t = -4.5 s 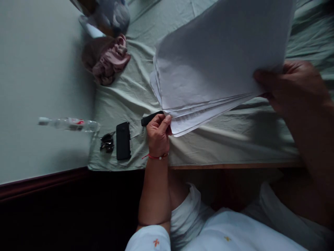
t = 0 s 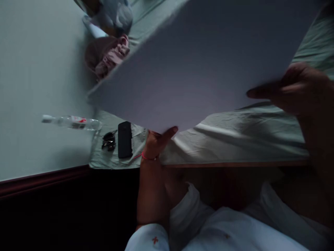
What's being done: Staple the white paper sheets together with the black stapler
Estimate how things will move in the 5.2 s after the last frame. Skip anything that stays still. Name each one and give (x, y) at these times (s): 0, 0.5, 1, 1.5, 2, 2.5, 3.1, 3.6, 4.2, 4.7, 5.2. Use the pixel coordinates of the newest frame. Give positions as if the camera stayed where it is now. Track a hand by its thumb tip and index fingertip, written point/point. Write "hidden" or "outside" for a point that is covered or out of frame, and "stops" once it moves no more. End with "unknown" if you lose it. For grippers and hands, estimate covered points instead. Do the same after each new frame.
stack of white paper sheets: (204, 70) (212, 84) (214, 86) (201, 86) (212, 80) (218, 74) (221, 71) (214, 74) (215, 71) (214, 70) (219, 63)
left hand: (176, 127)/(172, 122) (175, 126)/(167, 118) (175, 124)/(170, 118) (177, 118)/(173, 113) (180, 120)/(176, 129) (178, 120)/(176, 121) (155, 113)/(162, 119) (152, 111)/(156, 110) (160, 114)/(163, 115) (164, 114)/(166, 117) (152, 113)/(149, 111)
right hand: (251, 95)/(253, 89) (246, 106)/(244, 88) unknown

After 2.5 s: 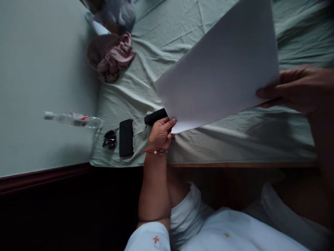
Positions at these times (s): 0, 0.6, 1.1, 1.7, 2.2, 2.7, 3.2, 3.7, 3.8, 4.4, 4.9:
stack of white paper sheets: (222, 73) (225, 71) (217, 73) (218, 70) (218, 69) (223, 62) (217, 67) (221, 67) (225, 61) (230, 54) (226, 56)
left hand: (180, 119)/(178, 120) (157, 112)/(164, 118) (154, 110)/(158, 108) (162, 113)/(165, 114) (166, 113)/(168, 116) (154, 111)/(151, 110) (161, 109)/(164, 111) (171, 108)/(170, 116) (177, 110)/(172, 117) (176, 108)/(172, 122) (176, 110)/(171, 123)
right hand: (258, 96)/(255, 89) (256, 89)/(254, 85) (246, 91)/(244, 87) (246, 89)/(244, 85) (246, 89)/(244, 85) (255, 84)/(254, 80) (259, 88)/(257, 83) (262, 82)/(261, 76) (265, 79)/(264, 74) (267, 76)/(267, 71) (263, 78)/(262, 73)

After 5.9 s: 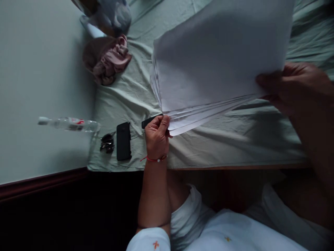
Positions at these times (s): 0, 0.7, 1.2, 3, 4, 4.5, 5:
stack of white paper sheets: (220, 60) (226, 63) (202, 75) (216, 93) (197, 61) (224, 92) (214, 89)
left hand: (171, 115)/(169, 122) (178, 121)/(172, 113) (174, 121)/(162, 109) (175, 134)/(167, 129) (174, 124)/(164, 115) (177, 132)/(169, 128) (179, 131)/(175, 127)
right hand: (259, 78)/(258, 76) (266, 77)/(267, 77) (261, 104)/(252, 97) (248, 105)/(245, 90) (245, 96)/(248, 94) (243, 103)/(243, 84) (246, 99)/(248, 79)

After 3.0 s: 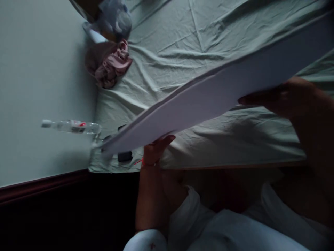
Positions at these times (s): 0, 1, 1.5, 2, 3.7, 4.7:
stack of white paper sheets: (214, 94) (195, 63) (222, 93) (212, 89) (214, 63) (215, 70)
black stapler: (151, 121) (151, 121) (151, 121) (151, 121) (151, 121) (159, 122)
left hand: (175, 134)/(167, 129) (174, 124)/(165, 116) (177, 132)/(169, 128) (179, 131)/(175, 128) (177, 124)/(174, 130) (156, 117)/(159, 117)
right hand: (244, 105)/(242, 90) (241, 96)/(245, 94) (240, 103)/(240, 85) (243, 99)/(244, 80) unknown

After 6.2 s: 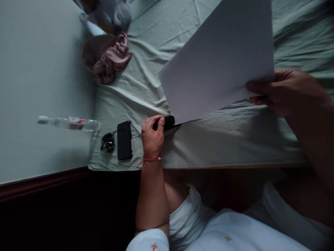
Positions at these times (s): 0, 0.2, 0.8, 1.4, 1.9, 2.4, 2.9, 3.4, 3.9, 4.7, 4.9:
stack of white paper sheets: (222, 63) (225, 60) (215, 61) (223, 74) (238, 61) (235, 62) (232, 69) (223, 59) (227, 69) (227, 74) (232, 77)
black stapler: (163, 123) (155, 121) (150, 118) stops
left hand: (163, 118)/(164, 118) (150, 116)/(149, 119) (172, 110)/(170, 112) (173, 110)/(170, 113) (179, 100)/(175, 105) (176, 104)/(177, 113) (176, 110)/(173, 116) (172, 118)/(160, 113) (177, 116)/(163, 111) (177, 121)/(169, 119) (179, 123)/(170, 121)
right hand: (248, 86)/(251, 85) (253, 83)/(254, 82) (258, 85)/(256, 82) (260, 83)/(258, 79) (269, 71)/(269, 66) (266, 74)/(267, 72) (268, 71)/(264, 70) (263, 81)/(265, 75) (256, 87)/(264, 79) (249, 93)/(252, 75) (249, 93)/(253, 77)

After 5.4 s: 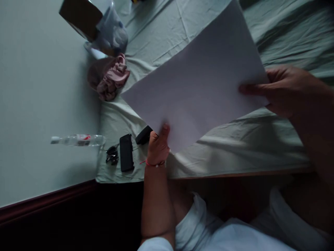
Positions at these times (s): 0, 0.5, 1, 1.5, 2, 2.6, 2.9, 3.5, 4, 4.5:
stack of white paper sheets: (201, 87) (216, 80) (201, 80) (198, 88) (210, 83) (198, 84) (190, 90) (195, 88) (212, 71) (206, 80)
black stapler: (145, 135) (145, 135) (145, 135) (145, 135) (145, 135) (145, 135) (145, 135) (145, 135) (145, 135) (158, 132)
left hand: (167, 123)/(171, 122) (171, 131)/(162, 125) (173, 126)/(168, 119) (174, 125)/(170, 117) unknown
right hand: (243, 89)/(241, 84) (241, 98)/(243, 85) (242, 92)/(241, 87) (246, 93)/(240, 87) (240, 95)/(242, 94) (248, 89)/(241, 80) (245, 96)/(238, 92) (244, 92)/(239, 89) (246, 83)/(246, 78) (241, 89)/(236, 84)

